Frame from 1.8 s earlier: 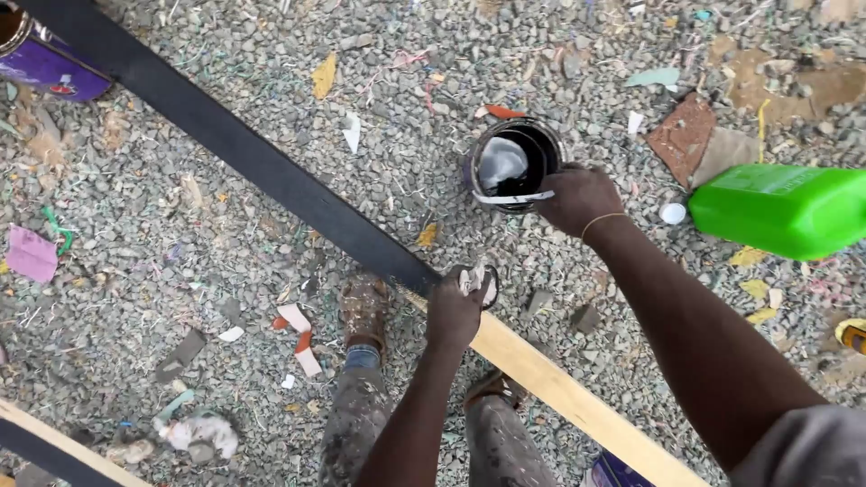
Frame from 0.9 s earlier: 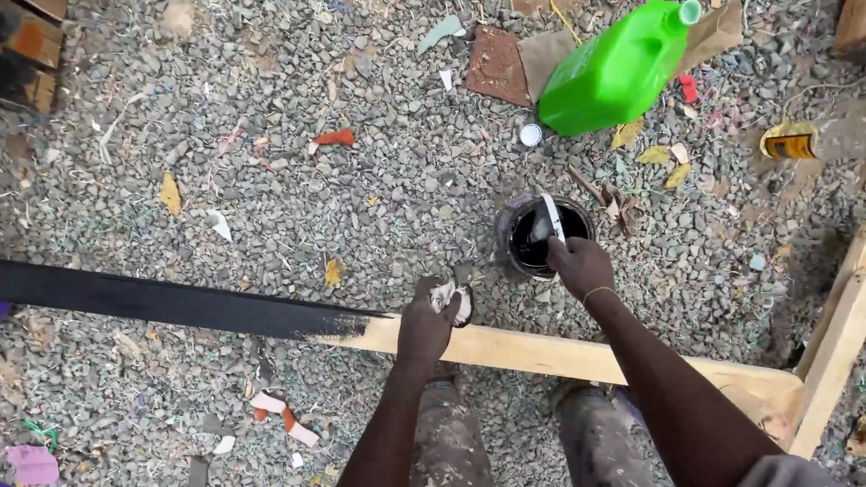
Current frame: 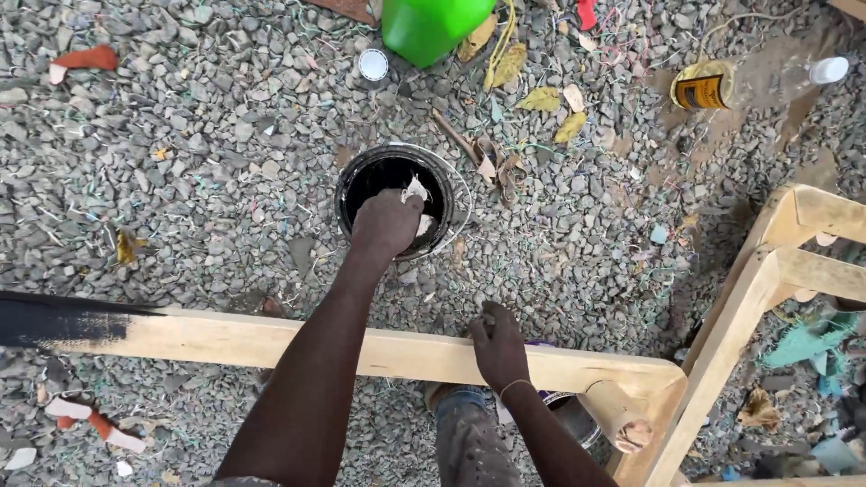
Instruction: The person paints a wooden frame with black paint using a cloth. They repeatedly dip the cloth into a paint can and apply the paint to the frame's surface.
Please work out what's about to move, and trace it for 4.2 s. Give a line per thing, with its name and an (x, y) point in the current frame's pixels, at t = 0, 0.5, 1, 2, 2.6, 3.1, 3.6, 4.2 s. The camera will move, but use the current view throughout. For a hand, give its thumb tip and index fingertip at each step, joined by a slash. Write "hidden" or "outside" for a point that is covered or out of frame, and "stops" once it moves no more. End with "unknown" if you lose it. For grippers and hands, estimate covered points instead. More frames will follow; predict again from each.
paint-stained white cloth: (417, 202) (233, 392) (122, 348) (226, 365) (125, 352) (327, 372) hidden hidden
left hand: (420, 203)/(411, 214) (244, 382)/(253, 382) (122, 365)/(111, 333) (227, 386)/(215, 346) (120, 374)/(109, 352) (315, 374)/(317, 348) (317, 306)/(303, 312) (314, 307)/(301, 311)
right hand: (475, 322)/(482, 305) (398, 343)/(396, 338) (290, 343)/(300, 326) (269, 330)/(299, 320) (268, 336)/(307, 325) (310, 308)/(323, 310) (400, 333)/(406, 313) (381, 323)/(393, 297)

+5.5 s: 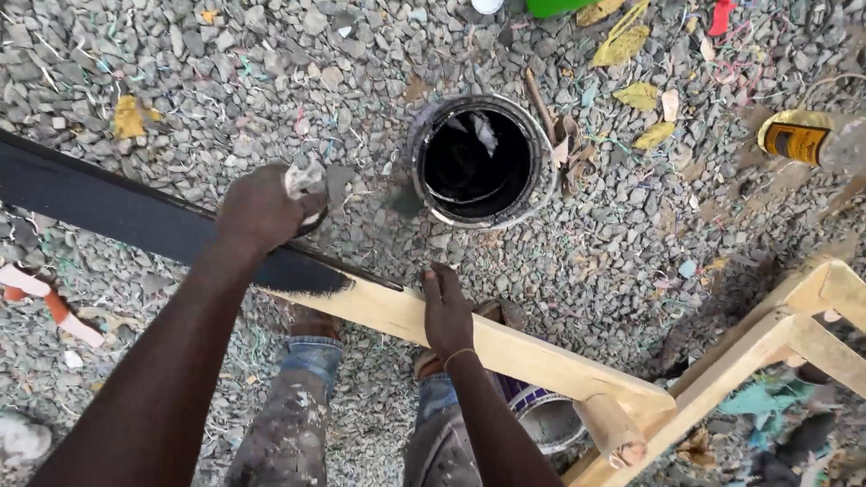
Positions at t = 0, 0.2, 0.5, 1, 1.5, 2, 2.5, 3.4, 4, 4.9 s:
paint-stained white cloth: (306, 187) (327, 229) (255, 199) (107, 138) (390, 332) (389, 351) (193, 284) (218, 256) (514, 180) (465, 389)
left hand: (305, 200)/(291, 174) (311, 234)/(304, 247) (166, 149)/(150, 169) (70, 129)/(68, 169) (371, 337)/(397, 306) (379, 362)/(382, 327) (186, 305)/(181, 262) (218, 229)/(229, 257) (496, 197)/(518, 168) (459, 382)/(452, 396)
right hand: (429, 271)/(430, 266) (421, 267)/(422, 272) (419, 267)/(417, 260) (429, 271)/(419, 261) (453, 268)/(440, 261) (429, 273)/(424, 257) (431, 278)/(413, 275) (461, 272)/(446, 259) (508, 256)/(496, 240) (554, 393)/(567, 360)

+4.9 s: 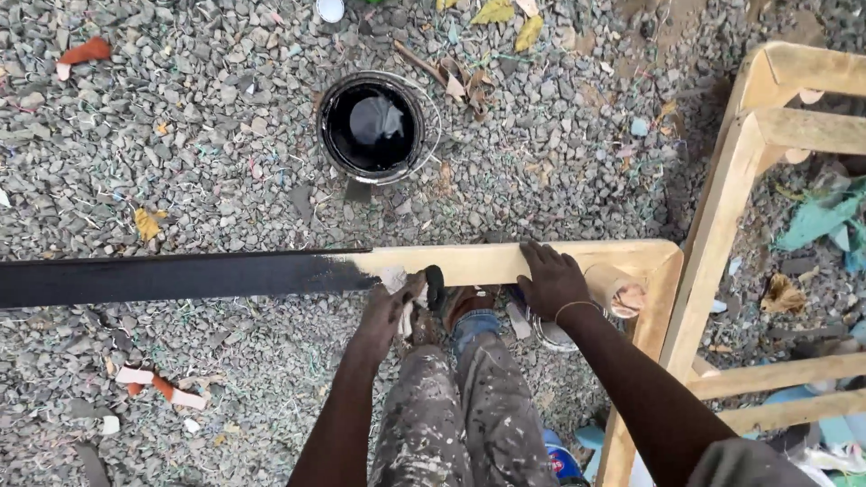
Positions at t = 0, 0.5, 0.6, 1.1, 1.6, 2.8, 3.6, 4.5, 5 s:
paint-stained white cloth: (411, 291) (438, 282) (452, 269) (357, 277) (451, 259) (416, 265) (447, 268) (278, 236) (411, 237)
left hand: (404, 287)/(403, 301) (435, 291)/(417, 293) (454, 289)/(444, 274) (354, 292)/(347, 276) (445, 275)/(442, 252) (425, 263)/(407, 262) (437, 279)/(440, 254) (290, 246)/(270, 247) (494, 220)/(479, 235)
right hand: (520, 278)/(523, 248) (538, 260)/(534, 255) (556, 246)/(552, 243) (569, 259)/(561, 253) (575, 259)/(562, 252) (558, 256)/(552, 246) (547, 226)/(524, 225) (574, 259)/(586, 245) (584, 255)/(582, 247)

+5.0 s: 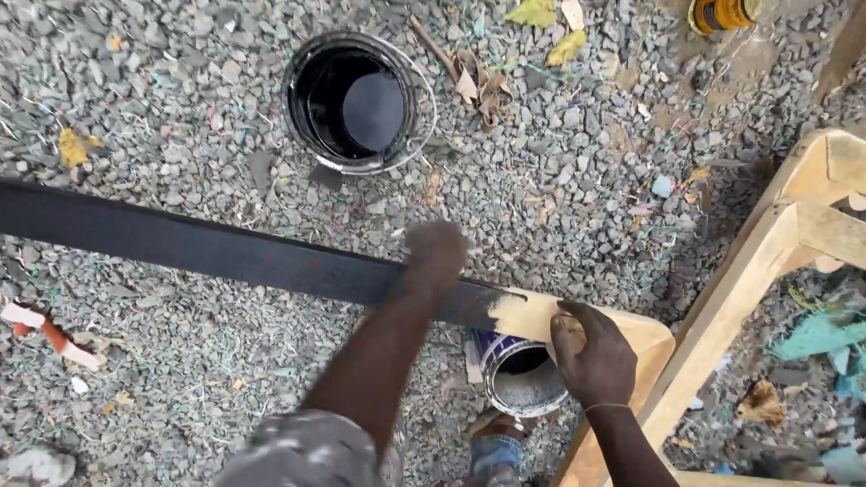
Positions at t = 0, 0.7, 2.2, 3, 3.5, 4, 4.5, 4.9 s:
paint-stained white cloth: (360, 242) (560, 293) (355, 120) (546, 334) (570, 343) (556, 339) (444, 304) (487, 301)
left hand: (468, 247)/(446, 259) (546, 292)/(544, 289) (352, 115)/(357, 123) (525, 349)/(541, 323) (549, 363)/(568, 341) (536, 349)/(554, 335) (443, 328)/(438, 299) (478, 317)/(478, 289)
right hand: (558, 319)/(560, 307) (582, 326)/(595, 291) (675, 315)/(642, 295) (652, 317)/(620, 313) (651, 322)/(622, 318) (647, 323)/(614, 317) stops

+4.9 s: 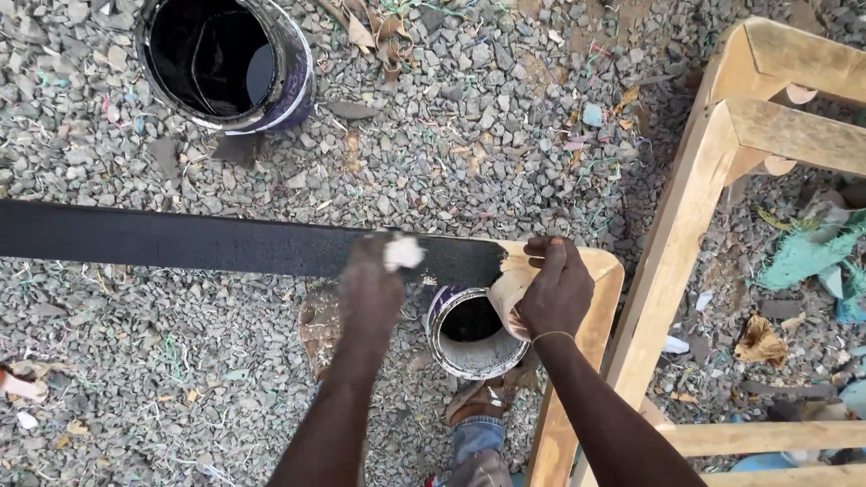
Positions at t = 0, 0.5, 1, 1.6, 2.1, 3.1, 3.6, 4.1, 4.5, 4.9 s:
paint-stained white cloth: (402, 253) (421, 283) (386, 287) (310, 260) (551, 228) (287, 161) (194, 66) (243, 65) (383, 157) (603, 234)
left hand: (394, 271)/(390, 242) (414, 304)/(421, 268) (382, 310)/(380, 268) (304, 285)/(299, 246) (534, 229)/(532, 233) (298, 154)/(282, 157) (202, 96)/(188, 48) (243, 52)/(241, 90) (429, 153)/(386, 165) (591, 233)/(616, 234)
right hand: (556, 244)/(529, 248) (561, 243)/(531, 247) (562, 245)/(533, 249) (561, 247)/(533, 248) (568, 248)/(544, 249) (567, 241)/(557, 229) (559, 242)/(547, 232) (576, 219)/(563, 220) (620, 295)/(597, 291) (607, 267)/(607, 266)

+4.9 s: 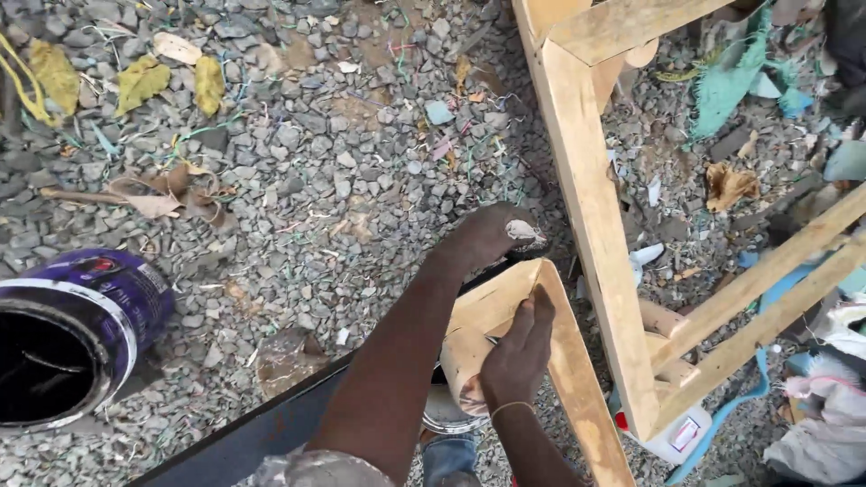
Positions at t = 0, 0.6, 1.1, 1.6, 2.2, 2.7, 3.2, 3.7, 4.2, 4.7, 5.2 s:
paint-stained white cloth: (522, 235) (478, 293) (487, 300) (443, 374) (317, 414) (227, 414) (494, 277) (35, 471) (50, 315) (355, 380) (445, 325)
left hand: (510, 242)/(534, 227) (441, 298)/(496, 291) (467, 322)/(489, 316) (426, 357)/(446, 352) (293, 443)/(324, 385) (213, 442)/(218, 412) (479, 293)/(475, 288) (35, 467)/(46, 462) (68, 324)/(64, 321) (371, 374)/(351, 364) (446, 341)/(438, 325)
right hand: (531, 308)/(536, 287) (561, 334)/(562, 308) (563, 329)/(565, 306) (558, 330)/(556, 305) (539, 317)/(526, 300) (532, 316)/(515, 304) (528, 323)/(514, 313) (537, 328)/(517, 312) (522, 320)/(507, 313) (550, 336)/(534, 324) (548, 343)/(535, 329)

